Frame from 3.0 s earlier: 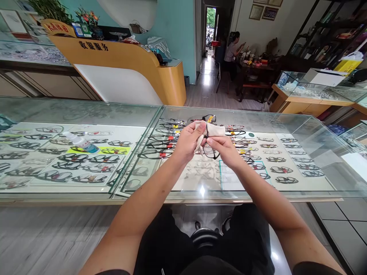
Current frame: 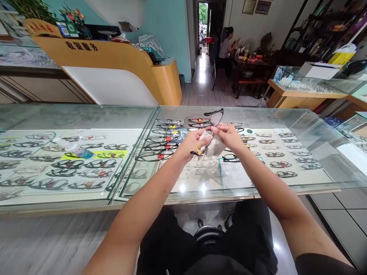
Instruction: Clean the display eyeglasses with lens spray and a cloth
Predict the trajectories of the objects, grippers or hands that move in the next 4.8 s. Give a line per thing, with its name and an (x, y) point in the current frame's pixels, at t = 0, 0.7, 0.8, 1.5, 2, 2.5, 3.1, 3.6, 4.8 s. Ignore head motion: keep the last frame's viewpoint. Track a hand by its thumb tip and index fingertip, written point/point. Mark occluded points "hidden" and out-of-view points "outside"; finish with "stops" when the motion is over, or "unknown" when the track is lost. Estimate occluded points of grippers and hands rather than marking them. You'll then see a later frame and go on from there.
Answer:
black-framed eyeglasses with yellow tag: (212, 129) (213, 129) (214, 128) (215, 126) (211, 127) (211, 127) (236, 112) (222, 127) (213, 129)
beige cleaning cloth: (211, 143) (211, 144) (211, 143) (213, 142) (212, 146) (210, 145) (204, 141) (198, 146) (202, 146)
left hand: (216, 142)/(213, 136) (215, 135)/(214, 134) (216, 137)/(216, 132) (216, 139)/(217, 131) (212, 132)/(213, 132) (214, 132)/(211, 132) (206, 129)/(206, 130) (200, 129)/(203, 138) (215, 141)/(212, 143)
right hand: (209, 128)/(209, 134) (211, 129)/(213, 134) (213, 127)/(216, 132) (214, 126)/(217, 131) (213, 127)/(213, 132) (211, 128)/(210, 130) (235, 112)/(232, 113) (226, 123)/(217, 124) (212, 129)/(213, 134)

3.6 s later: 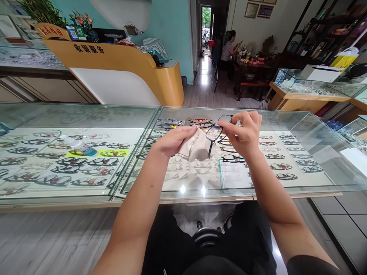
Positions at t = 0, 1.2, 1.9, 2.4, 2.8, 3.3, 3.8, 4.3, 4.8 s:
black-framed eyeglasses with yellow tag: (221, 127) (212, 128) (217, 126) (218, 126) (218, 125) (215, 127) (218, 125) (217, 126) (214, 127)
beige cleaning cloth: (197, 145) (201, 145) (207, 144) (211, 145) (212, 143) (210, 142) (212, 139) (209, 140) (207, 140)
left hand: (199, 128)/(203, 137) (214, 140)/(211, 142) (216, 137)/(213, 143) (216, 137)/(213, 143) (220, 141)/(213, 142) (219, 133)/(214, 138) (222, 137)/(217, 137) (213, 130)/(212, 138) (212, 128)/(209, 136)
right hand: (225, 123)/(216, 123) (211, 129)/(212, 133) (218, 125)/(217, 128) (219, 125)/(217, 129) (220, 124)/(217, 129) (215, 127)/(215, 134) (218, 125)/(216, 130) (217, 126)/(213, 129) (213, 129)/(212, 134)

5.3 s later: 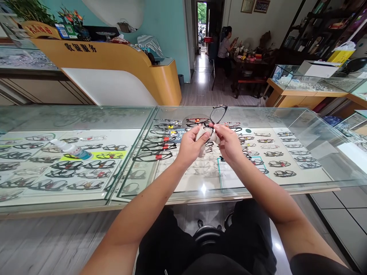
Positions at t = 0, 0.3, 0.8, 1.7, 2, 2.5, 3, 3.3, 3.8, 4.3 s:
black-framed eyeglasses with yellow tag: (213, 125) (211, 126) (227, 115) (194, 150) (197, 139) (204, 138) (204, 139) (204, 140) (208, 139) (211, 141)
beige cleaning cloth: (204, 139) (203, 141) (196, 134) (185, 153) (185, 138) (195, 138) (195, 141) (195, 142) (198, 142) (199, 142)
left hand: (213, 132)/(209, 133) (207, 127)/(204, 136) (190, 115)/(196, 125) (198, 140)/(195, 144) (195, 127)/(194, 132) (201, 127)/(200, 125) (206, 134)/(205, 128) (207, 137)/(202, 137) (209, 133)/(203, 136) (207, 139)/(201, 139)
right hand: (214, 125)/(213, 127) (210, 128)/(210, 130) (225, 119)/(223, 117) (198, 151)/(189, 153) (205, 138)/(203, 139) (203, 137)/(204, 140) (203, 139)/(205, 144) (204, 139)/(207, 144) (207, 137)/(211, 142) (210, 139)/(214, 143)

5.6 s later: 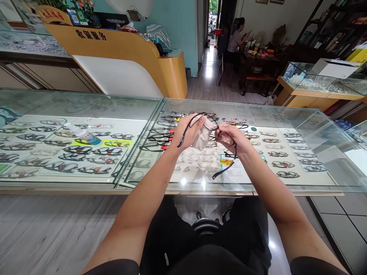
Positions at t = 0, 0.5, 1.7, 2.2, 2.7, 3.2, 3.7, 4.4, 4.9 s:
black-framed eyeglasses with yellow tag: (217, 129) (232, 117) (216, 100) (223, 91) (247, 14) (241, 25) (235, 22) (235, 29) (232, 32)
beige cleaning cloth: (202, 134) (191, 127) (182, 120) (184, 108) (174, 47) (182, 56) (178, 53) (181, 56) (183, 60)
left hand: (208, 117)/(201, 128) (201, 120)/(190, 130) (199, 113)/(196, 116) (198, 100)/(195, 91) (194, 36)/outside (219, 47)/(204, 9) (214, 40)/(193, 9) (218, 43)/(198, 17) (217, 48)/(194, 12)
right hand: (217, 128)/(219, 133) (237, 113)/(235, 118) (241, 114)/(243, 96) (255, 97)/(254, 89) (292, 44)/(296, 24) (287, 48)/(283, 34) (257, 53)/(277, 23) (256, 52)/(270, 32) (250, 57)/(258, 41)

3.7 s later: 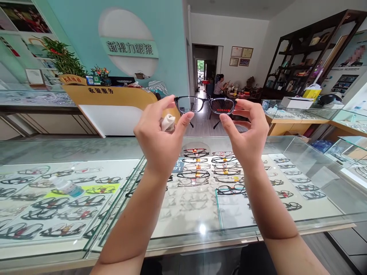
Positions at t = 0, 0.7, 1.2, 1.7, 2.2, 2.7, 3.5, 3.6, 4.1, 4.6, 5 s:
beige cleaning cloth: (168, 123) (170, 125) (171, 127) (171, 125) (175, 123) (177, 123) (176, 125) (176, 125) (177, 126) (176, 124) (176, 128)
left hand: (192, 114)/(178, 99) (196, 115)/(181, 103) (196, 117)/(178, 102) (194, 115)/(177, 99) (194, 115)/(180, 100) (198, 116)/(182, 101) (200, 118)/(176, 103) (200, 118)/(175, 103) (201, 119)/(179, 103) (198, 116)/(177, 102) (198, 120)/(173, 102)
right hand: (223, 117)/(233, 100) (223, 116)/(230, 104) (221, 118)/(225, 106) (221, 116)/(230, 100) (220, 118)/(231, 99) (219, 118)/(229, 98) (217, 118)/(224, 108) (217, 118)/(224, 108) (216, 118)/(223, 109) (218, 118)/(228, 101) (217, 118)/(225, 103)

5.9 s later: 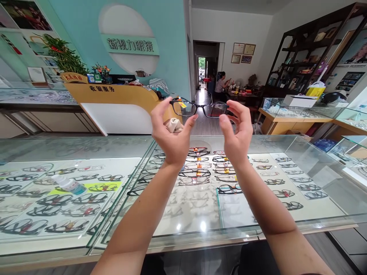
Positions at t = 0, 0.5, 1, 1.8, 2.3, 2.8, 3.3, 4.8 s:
black-framed eyeglasses with yellow tag: (200, 108) (204, 109) (202, 110) (209, 124) (214, 126) (199, 174) (197, 188) (195, 190)
beige cleaning cloth: (174, 125) (177, 126) (175, 123) (188, 130) (178, 141) (192, 209) (183, 189) (193, 172)
left hand: (198, 117)/(171, 100) (199, 117)/(176, 98) (198, 119)/(178, 98) (210, 132)/(200, 109) (199, 133)/(194, 133) (205, 186)/(203, 185) (192, 194)/(188, 193) (194, 179)/(194, 176)
right hand: (222, 117)/(226, 102) (235, 107)/(221, 106) (231, 109)/(217, 108) (213, 127)/(212, 130) (218, 127)/(216, 130) (206, 192)/(200, 185) (232, 206)/(251, 219) (231, 211)/(251, 221)

